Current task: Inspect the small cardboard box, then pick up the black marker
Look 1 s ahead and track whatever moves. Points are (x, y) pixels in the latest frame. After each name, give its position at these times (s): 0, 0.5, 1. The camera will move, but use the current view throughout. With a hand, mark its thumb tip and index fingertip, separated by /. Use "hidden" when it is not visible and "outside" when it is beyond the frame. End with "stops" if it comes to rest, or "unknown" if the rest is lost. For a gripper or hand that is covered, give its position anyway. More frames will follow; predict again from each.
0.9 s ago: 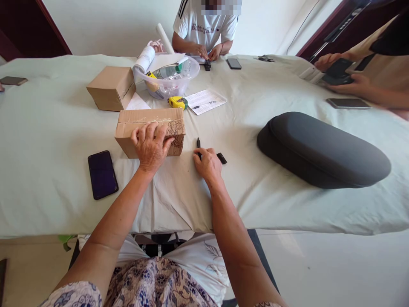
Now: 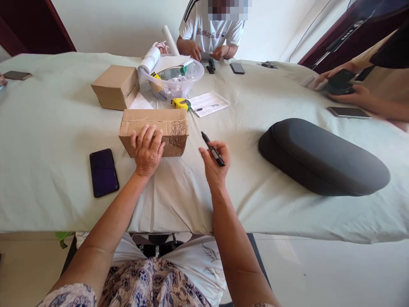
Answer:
black marker: (213, 149) (187, 159) (194, 159)
right hand: (200, 148)/(207, 145) (181, 160)/(178, 152) (187, 155)/(185, 150)

